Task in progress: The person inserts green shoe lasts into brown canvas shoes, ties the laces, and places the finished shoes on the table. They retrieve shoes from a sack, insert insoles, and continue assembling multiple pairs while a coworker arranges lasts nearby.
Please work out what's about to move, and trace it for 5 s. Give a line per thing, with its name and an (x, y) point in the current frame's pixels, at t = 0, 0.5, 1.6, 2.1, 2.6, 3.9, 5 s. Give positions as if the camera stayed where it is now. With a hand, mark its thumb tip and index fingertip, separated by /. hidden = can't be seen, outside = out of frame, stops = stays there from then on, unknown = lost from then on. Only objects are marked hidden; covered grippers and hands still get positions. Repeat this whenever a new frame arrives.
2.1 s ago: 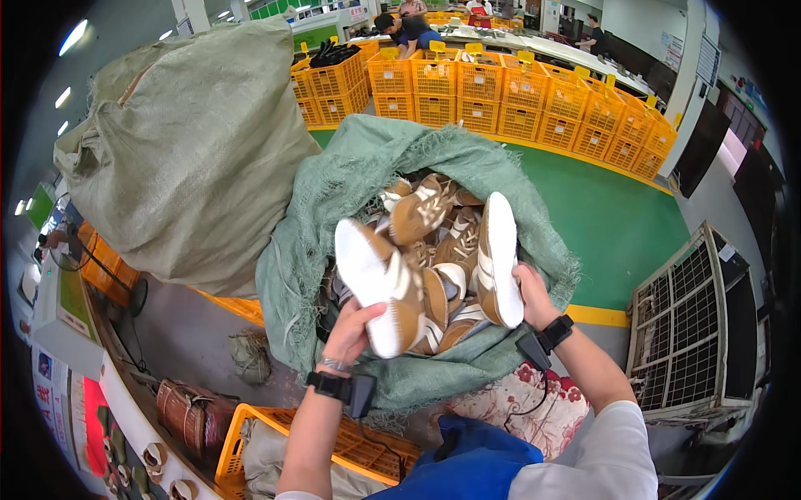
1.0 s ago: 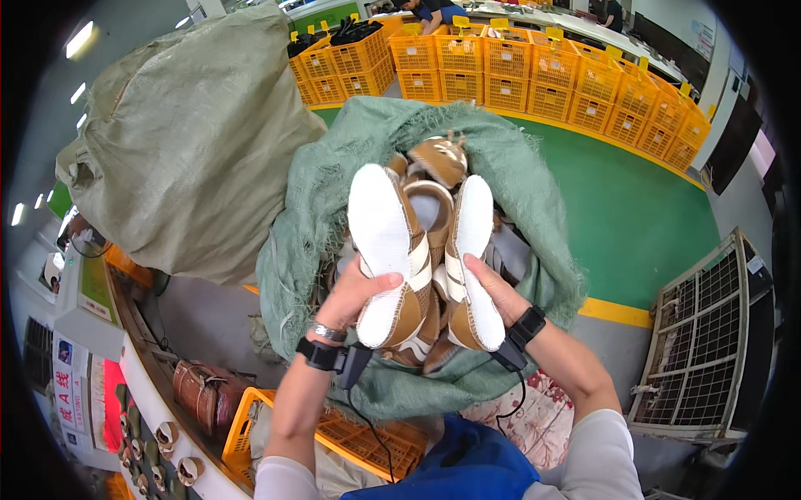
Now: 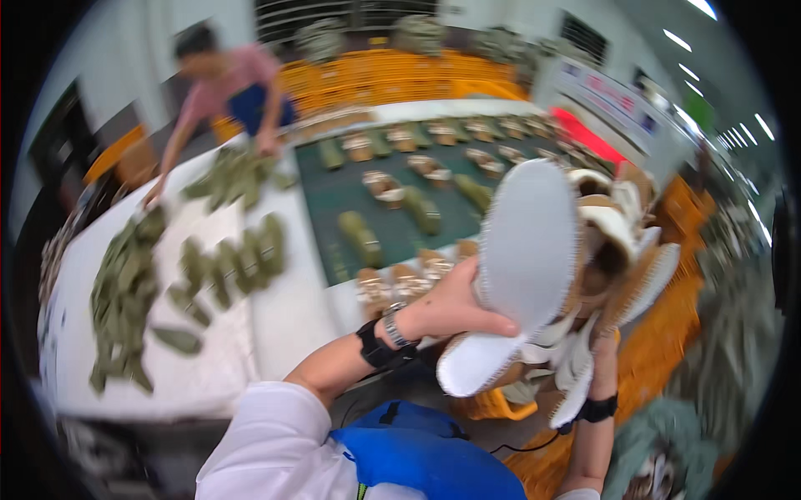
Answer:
bunch of brown and white shoes: (563, 275) (284, 309) (260, 306) hidden hidden hidden hidden
brown shoe with white stripes: hidden hidden (219, 347) (187, 360) (226, 320) (261, 206) (261, 206)
brown shoe with white stripes: hidden hidden (257, 216) (295, 279) (274, 273) (216, 241) (216, 241)
brown shoe with white stripes: hidden hidden (264, 294) (264, 294) (264, 294) (284, 310) (236, 291)
left hand: (511, 331)/(513, 262) (259, 332)/(260, 319) (212, 349)/(186, 342) (171, 365)/(176, 354) (203, 324)/(197, 308) (247, 339)/(237, 328) (236, 320)/(247, 312)
right hand: (600, 329)/(587, 306) (305, 286)/(320, 282) (333, 263)/(335, 238) (360, 303)/(359, 270) (350, 314)/(342, 289) (269, 287)/(271, 262) (248, 346)/(243, 337)

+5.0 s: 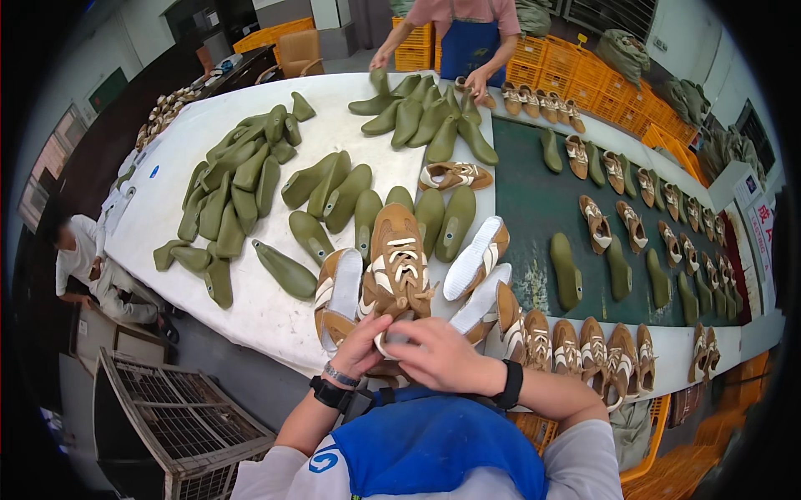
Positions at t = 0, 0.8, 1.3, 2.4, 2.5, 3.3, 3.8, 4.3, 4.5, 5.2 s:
brown shoe with white stripes: (397, 272) (450, 319) (439, 342) (500, 271) (504, 280) (520, 322) (514, 328) (514, 328) (514, 328) hidden
brown shoe with white stripes: (335, 297) (328, 238) (313, 290) (332, 285) (338, 283) (367, 286) (369, 285) (331, 296) stops
brown shoe with white stripes: hidden (377, 300) (379, 296) (436, 309) (436, 309) (439, 277) (431, 284) stops
brown shoe with white stripes: (375, 359) (375, 359) (375, 359) (375, 359) (375, 359) (375, 359) (375, 359) (380, 357) (365, 361) (366, 305)
brown shoe with white stripes: (451, 366) (451, 366) (451, 366) (451, 366) (451, 366) (451, 366) (431, 358) (443, 346) (452, 319) (501, 299)
left hand: (390, 317)/(402, 306) (329, 258)/(317, 238) (299, 291)/(287, 276) (328, 300)/(304, 284) (337, 297)/(313, 279) (434, 338)/(435, 339) (381, 332)/(379, 321) (369, 365)/(344, 340) (351, 362)/(338, 346) (350, 325)/(344, 312)
right hand: (402, 369)/(402, 360) (453, 354)/(445, 341) (408, 292)/(399, 290) (534, 278)/(520, 278) (534, 286)/(523, 281) (498, 350)/(502, 337) (452, 377)/(455, 358) (460, 342)/(456, 326) (474, 322)/(471, 303) (517, 316)/(523, 287)

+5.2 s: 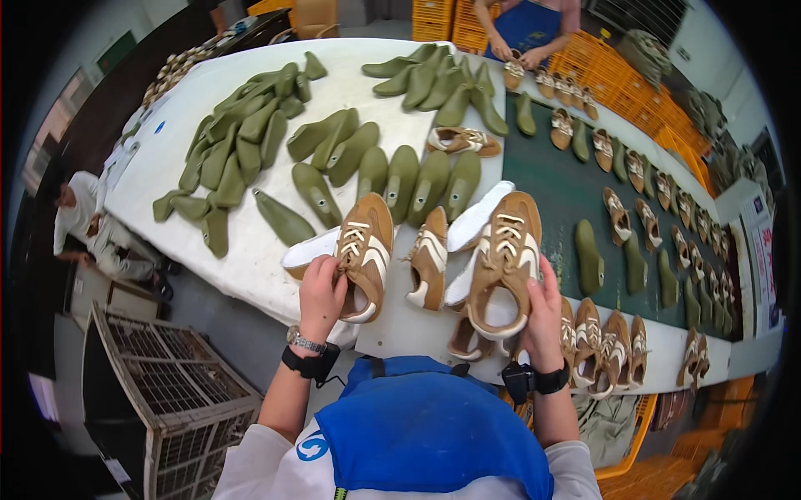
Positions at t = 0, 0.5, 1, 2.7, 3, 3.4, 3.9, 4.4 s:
brown shoe with white stripes: (363, 256) (381, 261) stops
brown shoe with white stripes: (504, 265) (476, 306) stops
brown shoe with white stripes: (477, 216) (477, 216) (477, 216) (485, 212) (489, 205) (528, 182) (456, 155) (442, 106)
brown shoe with white stripes: hidden (410, 310) (411, 285) stops
left hand: (344, 279)/(339, 264) (444, 292)/(449, 274) (452, 274)/(449, 273) (399, 239)/(402, 216) (356, 261)/(353, 246) (462, 246)/(472, 236) (438, 152)/(448, 160) (358, 219)/(356, 193)
right hand: (520, 284)/(528, 255) (532, 261)/(537, 251) (514, 278)/(518, 266) (503, 219)/(517, 206) (503, 200)/(512, 197) (539, 211)/(548, 189) (515, 279)/(519, 251) (484, 267)/(481, 256)

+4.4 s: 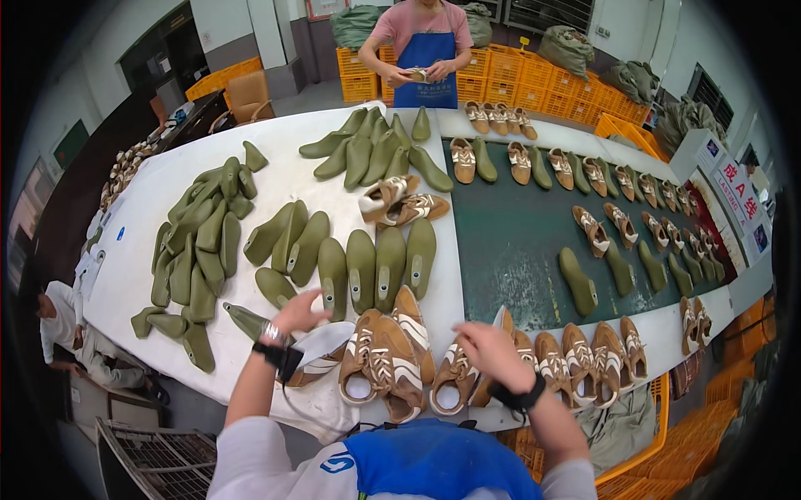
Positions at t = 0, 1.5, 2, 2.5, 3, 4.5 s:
brown shoe with white stripes: (319, 352) (293, 353) (411, 344) (426, 335) (443, 330) (560, 217)
green plastic shoe last: (419, 256) (513, 266) (532, 271) stops
left hand: (330, 316)/(322, 289) (296, 379)/(271, 357) (380, 355)/(397, 334) (409, 368)/(409, 346) (426, 364)/(441, 357) (393, 392)/(367, 354)
right hand: (461, 340)/(456, 330) (525, 282)/(522, 260) (432, 361)/(434, 324) (450, 370)/(439, 351) (464, 369)/(460, 361) (523, 292)/(516, 278)

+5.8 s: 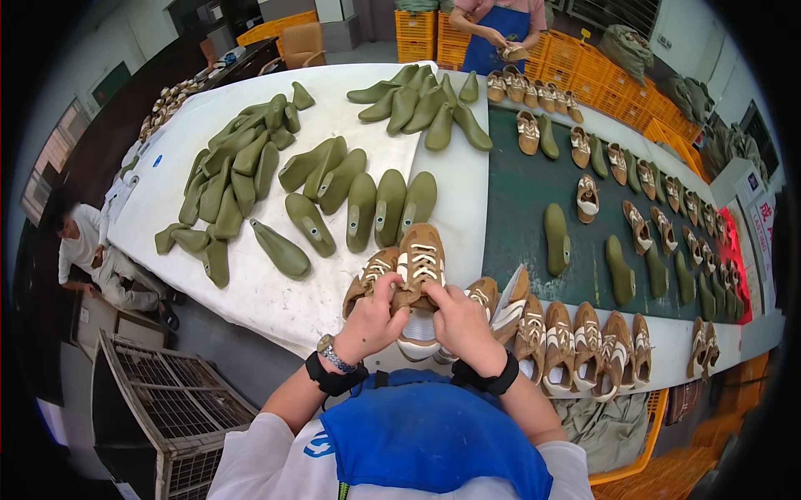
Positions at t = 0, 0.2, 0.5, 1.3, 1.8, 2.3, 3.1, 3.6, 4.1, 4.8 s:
brown shoe with white stripes: (369, 281) (369, 281) (369, 281) (382, 276) (377, 279) (373, 292) (383, 269) (399, 268) (414, 270) (428, 278)
brown shoe with white stripes: (419, 285) (421, 285) (433, 277) (540, 184) (550, 190) stops
green plastic shoe last: (418, 203) (418, 203) (418, 203) (418, 203) (426, 191) (497, 229) (503, 235) stops
left hand: (406, 308)/(400, 280) (390, 298)/(390, 280) (407, 288)/(406, 275) (372, 282)/(367, 272) (363, 287)/(358, 274) (359, 320)/(346, 302) (372, 301)/(359, 260) (386, 292)/(374, 263) (388, 291)/(384, 279) (399, 293)/(397, 274)
right hand: (443, 312)/(430, 291) (444, 316)/(425, 303) (459, 307)/(453, 282) (537, 217)/(537, 194) (417, 219)/(417, 214) (495, 257)/(494, 247) (407, 283)/(399, 254) (417, 290)/(409, 266) (419, 303)/(426, 280) (436, 311)/(426, 308)

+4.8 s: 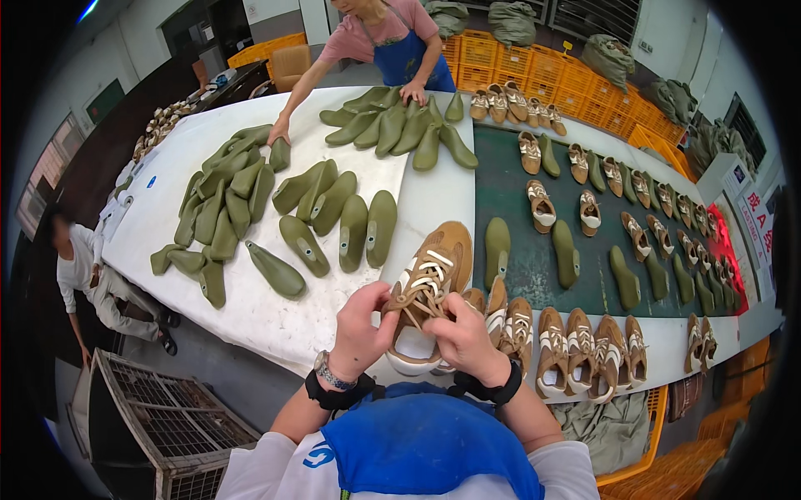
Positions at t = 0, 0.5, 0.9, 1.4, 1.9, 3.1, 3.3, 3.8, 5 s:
brown shoe with white stripes: (428, 294) (427, 293) (423, 293) (428, 294) (441, 274) (484, 201) stops
green plastic shoe last: (380, 227) (380, 227) (380, 227) (380, 227) (380, 227) (380, 227) (380, 227) (381, 224) (422, 256)
left hand: (399, 310)/(396, 292) (395, 321)/(417, 306) (403, 305)/(402, 269) (421, 298)/(426, 281) (439, 290)/(445, 271) (345, 332)/(342, 322) (351, 313)/(349, 296) (381, 236)/(367, 237) (280, 203)/(271, 202)
right hand: (436, 326)/(427, 323) (455, 307)/(468, 295) (442, 324)/(455, 292) (461, 311)/(475, 284) (454, 348)/(457, 325) (490, 223)/(488, 213) (506, 229)/(500, 218) (521, 336)/(517, 321) (414, 286)/(418, 275)

